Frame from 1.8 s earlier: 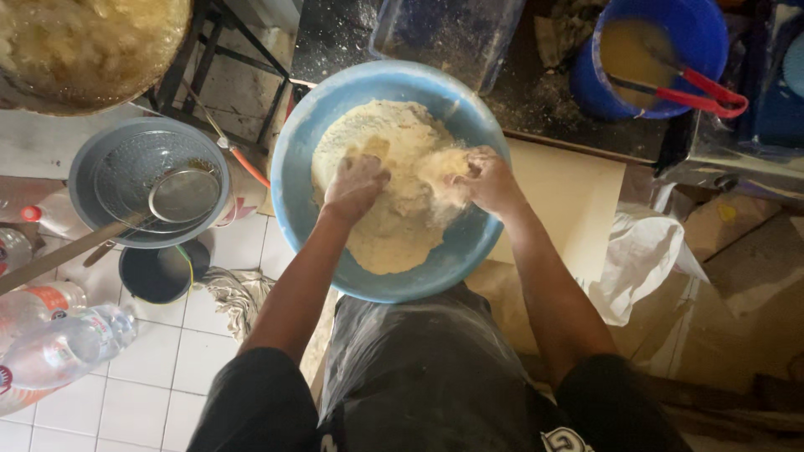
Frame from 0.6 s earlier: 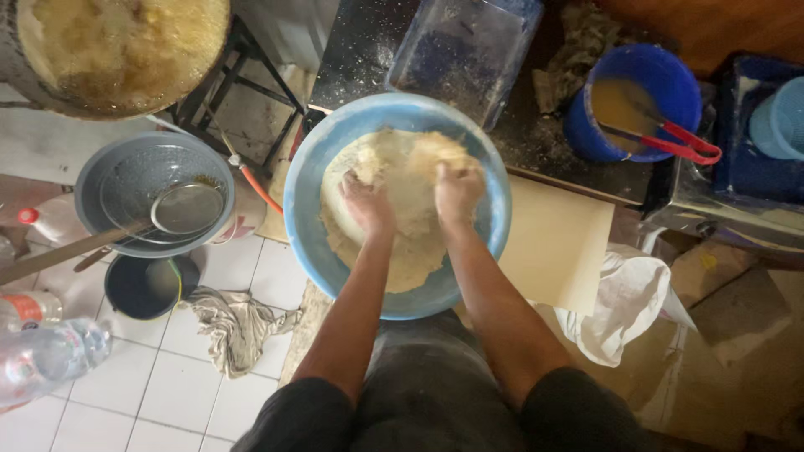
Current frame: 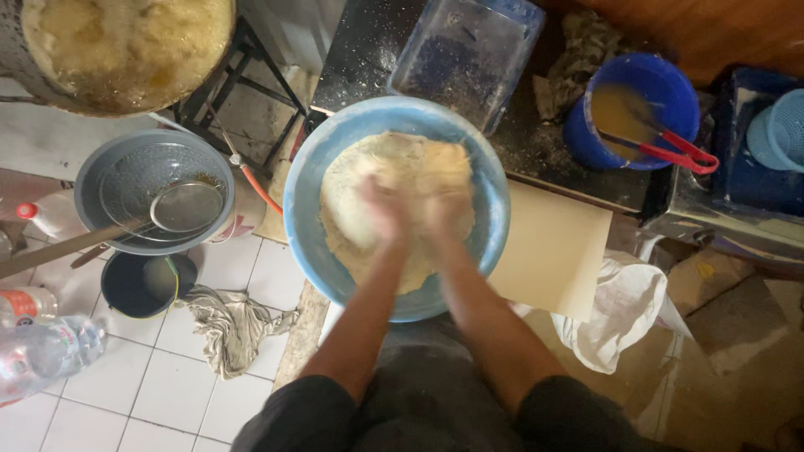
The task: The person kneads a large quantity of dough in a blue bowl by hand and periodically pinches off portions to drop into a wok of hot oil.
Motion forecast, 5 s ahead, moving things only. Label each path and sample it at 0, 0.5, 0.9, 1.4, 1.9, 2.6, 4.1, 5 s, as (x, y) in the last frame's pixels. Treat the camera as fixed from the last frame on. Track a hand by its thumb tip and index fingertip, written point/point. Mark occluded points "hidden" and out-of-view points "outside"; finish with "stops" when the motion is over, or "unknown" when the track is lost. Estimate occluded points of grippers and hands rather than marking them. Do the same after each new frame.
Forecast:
flour-coated food piece: (442, 166) (433, 172) (460, 170) (432, 178) (435, 168) (396, 140) hidden hidden
left hand: (402, 182)/(382, 174) (392, 190)/(376, 176) (373, 179)/(378, 172) (398, 177)/(400, 164) (370, 164)/(369, 157) (323, 140)/(338, 133) (193, 232)/(185, 225) (391, 234)/(384, 224)
right hand: (421, 181)/(433, 176) (434, 178)/(433, 175) (450, 174)/(452, 169) (427, 181)/(435, 182) (434, 174)/(447, 168) (378, 155)/(392, 148) outside/(201, 12) (400, 216)/(398, 221)

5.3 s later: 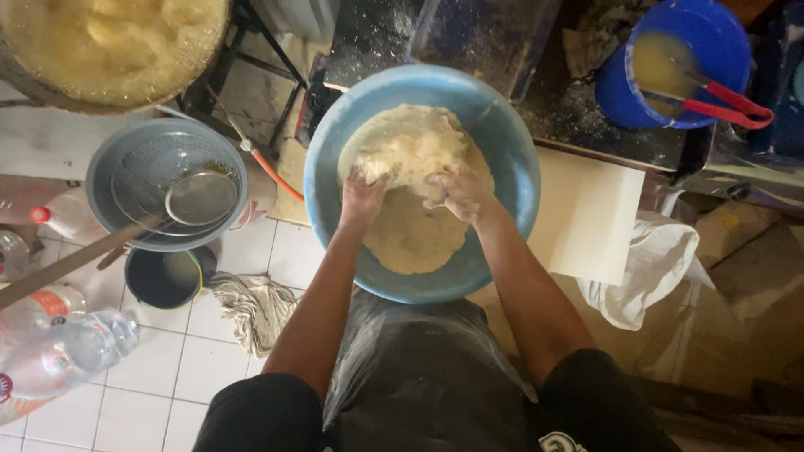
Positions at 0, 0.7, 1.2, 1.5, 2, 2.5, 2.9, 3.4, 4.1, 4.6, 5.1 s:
flour-coated food piece: (425, 166) (428, 162) (448, 122) (464, 112) (456, 126) (465, 132) (499, 127) (493, 121) (229, 36) (128, 51) hidden
left hand: (387, 177)/(378, 161) (363, 139)/(365, 141) (417, 139)/(399, 137) (420, 134)/(399, 130) (423, 131)/(405, 141) (415, 165)/(391, 134) (386, 137)/(395, 126) (398, 136)/(398, 123) (209, 154)/(202, 135) (160, 221)/(172, 215) (378, 169)/(344, 144)
right hand: (435, 176)/(430, 167) (431, 161)/(429, 149) (450, 126)/(464, 121) (464, 124)/(481, 122) (456, 137)/(494, 112) (456, 145)/(456, 138) (477, 136)/(484, 129) (474, 137)/(491, 127) (233, 44)/(227, 25) (144, 41)/(136, 26) (438, 133)/(445, 142)

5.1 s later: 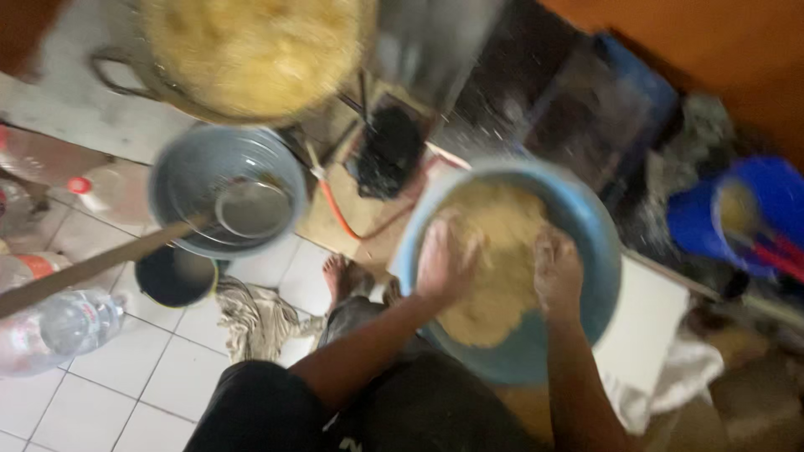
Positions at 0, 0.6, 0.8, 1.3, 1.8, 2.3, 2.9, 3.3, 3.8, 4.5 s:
flour-coated food piece: hidden hidden hidden (528, 281) (540, 287) (562, 287) (564, 294) (572, 293) (576, 262) (533, 236)
left hand: (473, 252)/(447, 222) (456, 227)/(436, 209) (463, 242)/(451, 233) (477, 285)/(460, 255) (532, 283)/(527, 272) (522, 240)/(524, 226) (508, 256)/(501, 244) (501, 267)/(491, 236) (513, 240)/(497, 223) (507, 242)/(487, 214)
right hand: (541, 237)/(540, 242) (531, 251)/(505, 242) (522, 265)/(503, 254) (538, 288)/(528, 277) (547, 295)/(544, 279) (567, 303)/(572, 290) (575, 305)/(575, 296) (577, 300)/(579, 291) (563, 259)/(573, 256) (539, 245)/(547, 233)

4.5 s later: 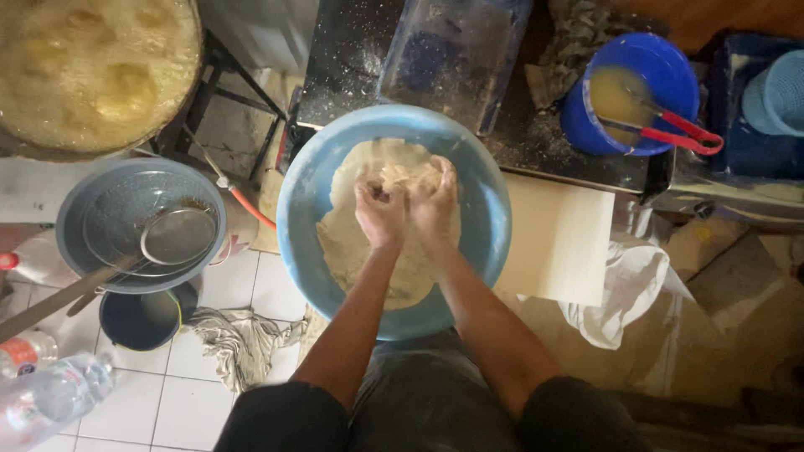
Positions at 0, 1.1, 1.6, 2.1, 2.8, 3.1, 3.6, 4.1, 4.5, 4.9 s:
flour-coated food piece: (422, 177) (450, 185) (343, 151) (155, 53) hidden hidden hidden hidden hidden hidden
left hand: (397, 191)/(369, 168) (381, 194)/(379, 190) (302, 183)/(277, 163) (220, 347)/(211, 346) (265, 269)/(242, 248) (376, 207)/(352, 197) (401, 188)/(386, 176) (393, 254)/(387, 243) (380, 270)/(352, 270) (369, 250)/(369, 245)
right hand: (429, 185)/(437, 171) (452, 193)/(456, 186) (339, 155)/(363, 134) (163, 47)/(162, 37) (241, 86)/(245, 82) (453, 204)/(461, 202) (419, 168)/(405, 179) (417, 242)/(414, 234) (423, 225)/(427, 217) (425, 196)/(433, 197)

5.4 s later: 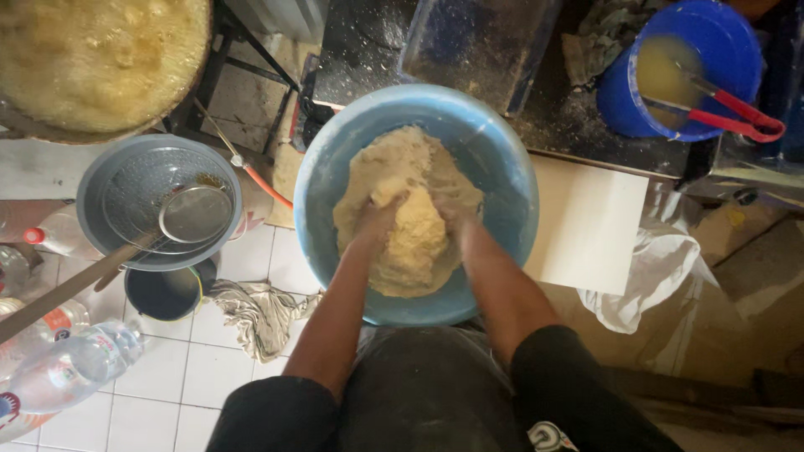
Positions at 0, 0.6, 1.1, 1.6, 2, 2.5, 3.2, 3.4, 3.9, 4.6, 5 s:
flour-coated food piece: (446, 210) (452, 224) (452, 183) (442, 167) (449, 206) (457, 249) (448, 202) (463, 184) (434, 226) (474, 157) (452, 177)
left hand: (407, 207)/(387, 201) (420, 227)/(402, 202) (393, 223)/(390, 197) (401, 186)/(386, 154) (409, 224)/(360, 229) (409, 218)/(414, 219) (405, 266)/(394, 229) (398, 245)/(385, 220) (400, 218)/(394, 201) (380, 169)/(380, 156) (395, 172)/(393, 159)
right hand: (426, 184)/(422, 186) (448, 210)/(436, 198) (443, 201)/(454, 206) (437, 180)/(434, 163) (427, 217)/(438, 218) (445, 206)/(430, 211) (462, 204)/(458, 192) (459, 192)/(460, 175) (425, 219)/(418, 202) (449, 176)/(464, 162) (459, 170)/(473, 158)

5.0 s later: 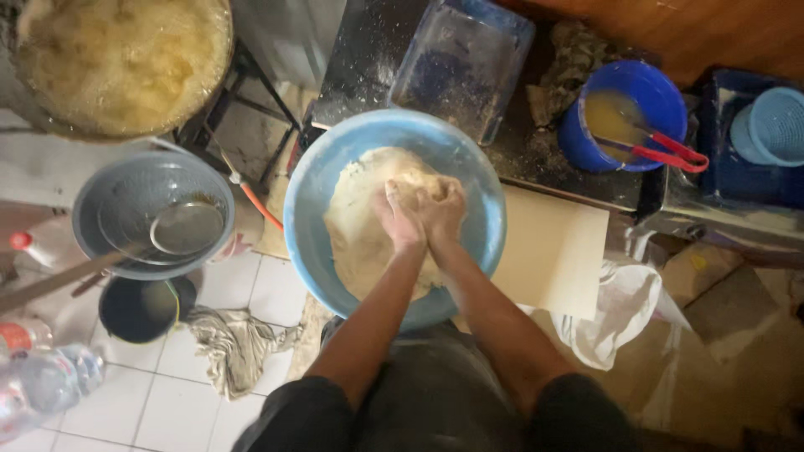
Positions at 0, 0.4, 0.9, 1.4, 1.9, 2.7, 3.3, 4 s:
flour-coated food piece: (418, 190) (447, 168) (438, 148) (444, 163) (414, 163) (510, 113) (585, 112) (580, 95)
left hand: (367, 181)/(367, 173) (370, 181)/(376, 173) (369, 163)/(371, 157) (433, 157)/(441, 149) (411, 152)/(407, 137) (503, 119)/(511, 61) (588, 120)/(594, 59) (573, 95)/(559, 59)
right hand: (425, 184)/(437, 174) (433, 184)/(445, 179) (423, 164)/(438, 156) (466, 154)/(468, 144) (431, 208)/(432, 200) (568, 148)/(563, 149) (603, 123)/(604, 119) (633, 122)/(636, 115)

